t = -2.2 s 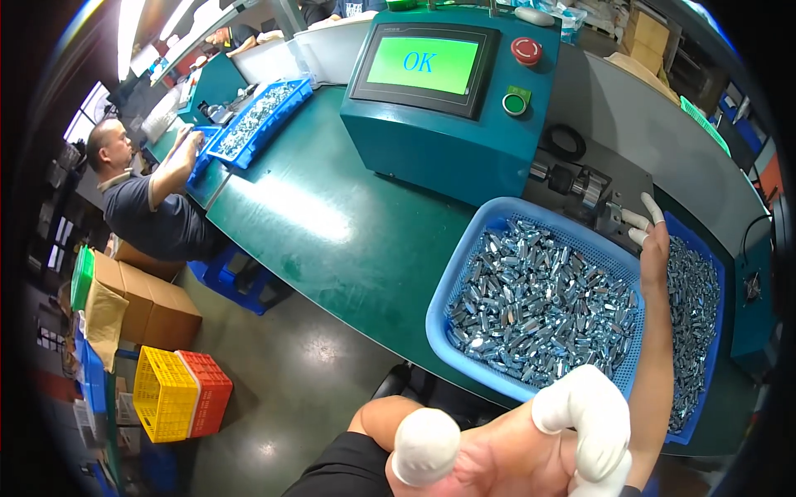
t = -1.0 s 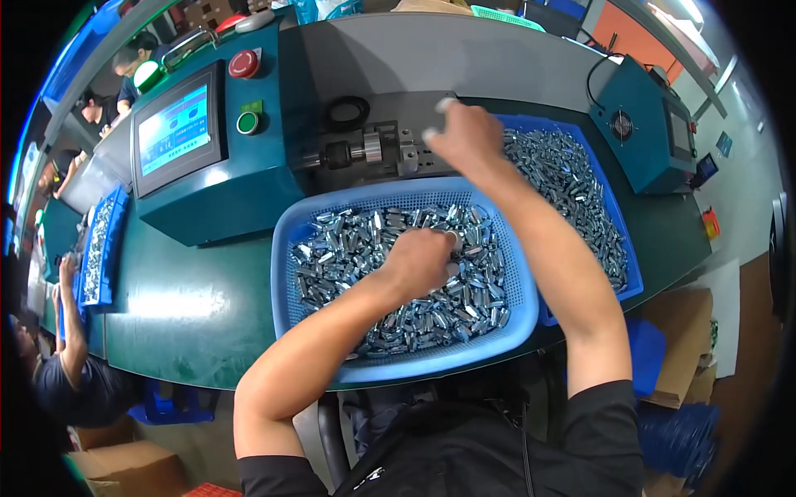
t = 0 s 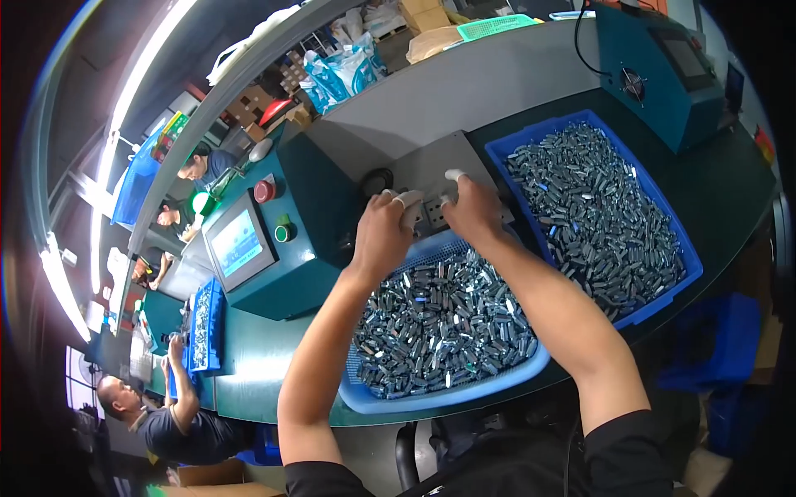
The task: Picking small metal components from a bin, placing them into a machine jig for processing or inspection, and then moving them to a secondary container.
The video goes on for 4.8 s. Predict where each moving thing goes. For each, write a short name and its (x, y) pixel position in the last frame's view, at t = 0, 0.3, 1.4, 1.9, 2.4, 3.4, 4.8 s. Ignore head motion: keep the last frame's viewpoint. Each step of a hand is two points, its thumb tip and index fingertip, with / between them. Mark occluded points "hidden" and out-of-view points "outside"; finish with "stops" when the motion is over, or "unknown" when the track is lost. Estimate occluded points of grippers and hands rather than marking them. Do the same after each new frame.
sliding metal jig block: (433, 214) (430, 215) (410, 219) (420, 219) (415, 213) (432, 210) (421, 211)
small shiny metal component: (412, 206) (413, 206) hidden hidden hidden (553, 165) hidden
left hand: (409, 219)/(414, 202) (406, 210)/(411, 200) (502, 330)/(479, 312) (488, 334)/(485, 323) (473, 298)/(469, 283) (449, 260)/(442, 247) (436, 274)/(428, 262)
right hand: (446, 197)/(452, 174) (443, 202)/(447, 179) (436, 234)/(410, 199) (441, 229)/(422, 192) (442, 214)/(423, 186) (544, 167)/(562, 153) (434, 215)/(421, 184)

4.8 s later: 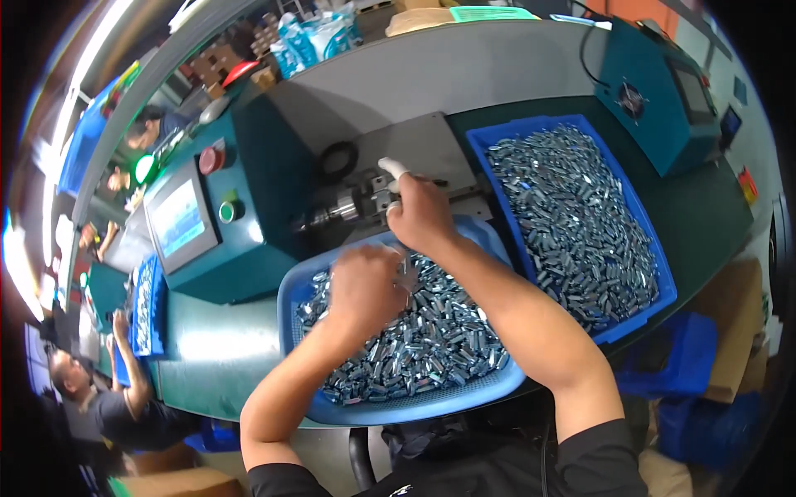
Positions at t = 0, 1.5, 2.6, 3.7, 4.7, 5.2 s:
left hand: (399, 270)/(390, 255) (447, 304)/(445, 291) (431, 301)/(433, 285) (422, 291)/(428, 273) (422, 290)/(427, 273) (428, 285)/(430, 270)
right hand: (402, 202)/(390, 165) (389, 190)/(390, 154) (391, 155)/(393, 141) (359, 189)/(352, 191) (315, 199)/(319, 191) (407, 164)/(420, 162)

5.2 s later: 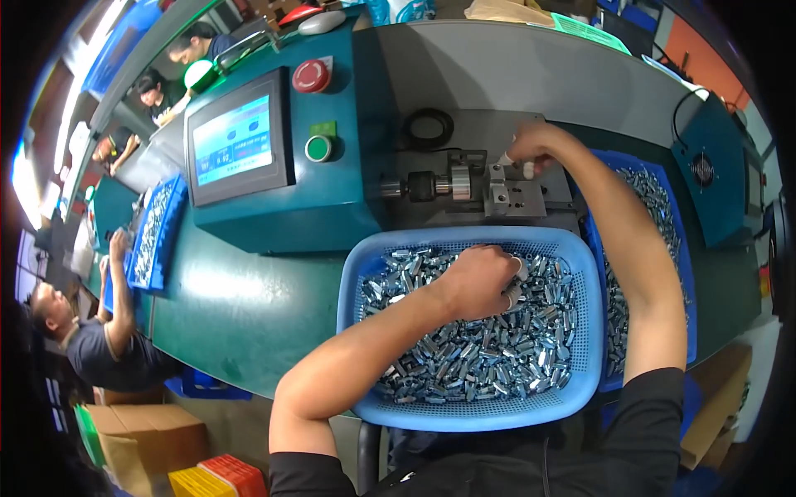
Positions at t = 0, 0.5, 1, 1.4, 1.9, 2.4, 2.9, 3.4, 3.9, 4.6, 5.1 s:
sliding metal jig block: (514, 198) (514, 198) (514, 198) (514, 198) (509, 198) (507, 200) (503, 202) (499, 197) (493, 199) (499, 193) (486, 185)
small shiny metal component: (500, 165) (499, 170) (536, 150) (632, 194) hidden hidden hidden hidden hidden hidden hidden
small shiny metal component: hidden hidden (507, 267) (508, 266) (491, 177) (488, 177) hidden hidden hidden hidden hidden
left hand: (509, 293)/(513, 278) (507, 297)/(513, 282) (511, 291)/(516, 271) (515, 288)/(522, 268) (483, 184)/(486, 169) (479, 182)/(482, 173) (470, 188)/(484, 176) (506, 318)/(499, 303) (500, 334)/(494, 319) (511, 332)/(510, 317) (516, 311)/(513, 299)
right hand: (506, 161)/(516, 163) (503, 166)/(513, 166) (541, 148)/(545, 144) (634, 189)/(639, 188) (522, 157)/(528, 152) (513, 175)/(515, 161) (511, 180)/(514, 162) (517, 194)/(502, 165) (505, 192)/(496, 171) (509, 184)/(509, 161) (494, 183)/(501, 149)

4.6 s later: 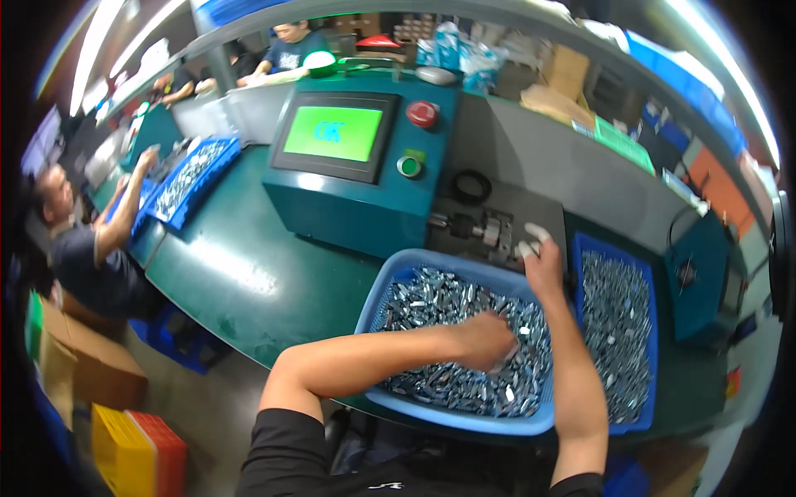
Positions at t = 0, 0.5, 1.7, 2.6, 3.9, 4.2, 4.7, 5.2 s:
sliding metal jig block: (515, 247) (508, 238) (524, 256) (528, 256) (507, 244) (514, 245) (509, 241) (533, 259)
small shiny metal component: hidden hidden (512, 240) (509, 238) hidden hidden hidden (607, 299)
left hand: (494, 363)/(496, 351) (502, 348)/(501, 337) (511, 246)/(521, 238) (494, 245)/(510, 236) (484, 369)/(492, 353) (503, 364)/(515, 350) (498, 339)/(506, 328) (516, 309)/(522, 299)
right hand: (523, 245)/(527, 227) (512, 240)/(525, 217) (536, 228)/(552, 226) (534, 242)/(544, 225) (516, 249)/(516, 228) (526, 245)/(531, 226) (519, 235)/(531, 222) (604, 294)/(618, 293)

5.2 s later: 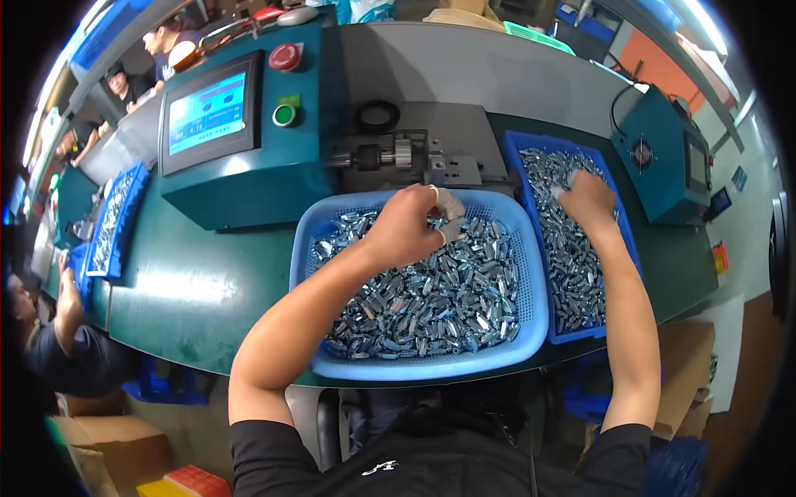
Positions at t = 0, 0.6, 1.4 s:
sliding metal jig block: (454, 170) (450, 170) (430, 157)
small shiny metal component: (445, 220) (429, 152) hidden
left hand: (452, 230)/(456, 217) (420, 160)/(434, 147) (461, 214)/(451, 202)
right hand: (553, 188)/(569, 184) (466, 162)/(471, 134) (470, 165)/(460, 135)

